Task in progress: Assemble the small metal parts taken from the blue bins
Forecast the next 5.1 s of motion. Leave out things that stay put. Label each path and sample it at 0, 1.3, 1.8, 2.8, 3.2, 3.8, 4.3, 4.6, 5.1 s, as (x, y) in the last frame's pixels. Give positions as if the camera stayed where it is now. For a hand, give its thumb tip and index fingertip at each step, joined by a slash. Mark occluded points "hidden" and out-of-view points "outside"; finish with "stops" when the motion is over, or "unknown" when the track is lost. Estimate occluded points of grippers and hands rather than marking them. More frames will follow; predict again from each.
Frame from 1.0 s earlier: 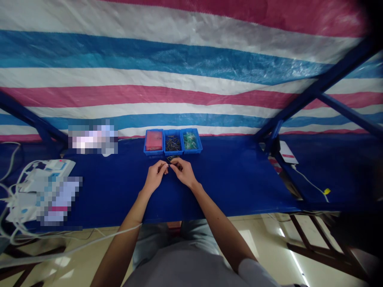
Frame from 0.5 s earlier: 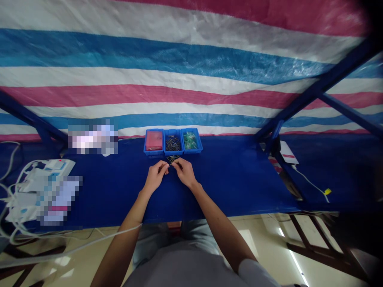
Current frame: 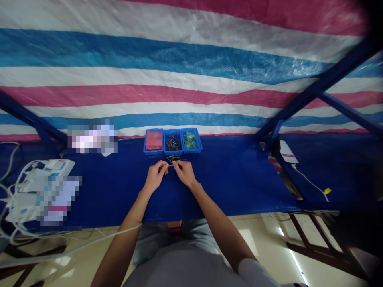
small thin metal part: hidden hidden hidden hidden (181, 164) (173, 165) (172, 168) stops
right hand: (174, 161)/(177, 171) (173, 162)/(174, 168) (173, 157)/(169, 159) (181, 164)/(180, 164) (184, 163)/(182, 165) (178, 166)/(175, 167) (175, 168)/(172, 170) (175, 168)/(172, 168) (171, 170)/(170, 169)

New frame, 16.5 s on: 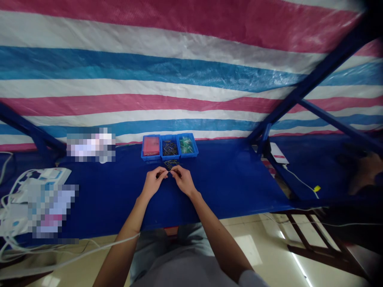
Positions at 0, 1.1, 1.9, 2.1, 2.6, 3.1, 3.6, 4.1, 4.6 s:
right hand: (172, 172)/(171, 173) (171, 173)/(169, 174) (171, 171)/(173, 180) (170, 173)/(170, 174) (172, 172)/(171, 175) (172, 171)/(174, 178) (172, 171)/(169, 172) (172, 171)/(171, 175) (172, 171)/(174, 180)

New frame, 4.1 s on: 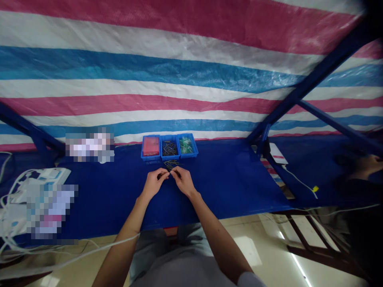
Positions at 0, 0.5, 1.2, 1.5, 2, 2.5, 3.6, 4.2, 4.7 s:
small thin metal part: (170, 172) (170, 172) (170, 172) (170, 173) (169, 172) (169, 172) (178, 164) hidden hidden
small thin metal part: hidden hidden hidden hidden hidden hidden hidden (177, 165) (170, 173)
right hand: (172, 171)/(171, 175) (172, 171)/(173, 181) (172, 171)/(171, 176) (172, 171)/(172, 178) (171, 172)/(169, 172) (172, 171)/(172, 178) (182, 164)/(180, 163) (180, 164)/(176, 165) (172, 172)/(169, 174)

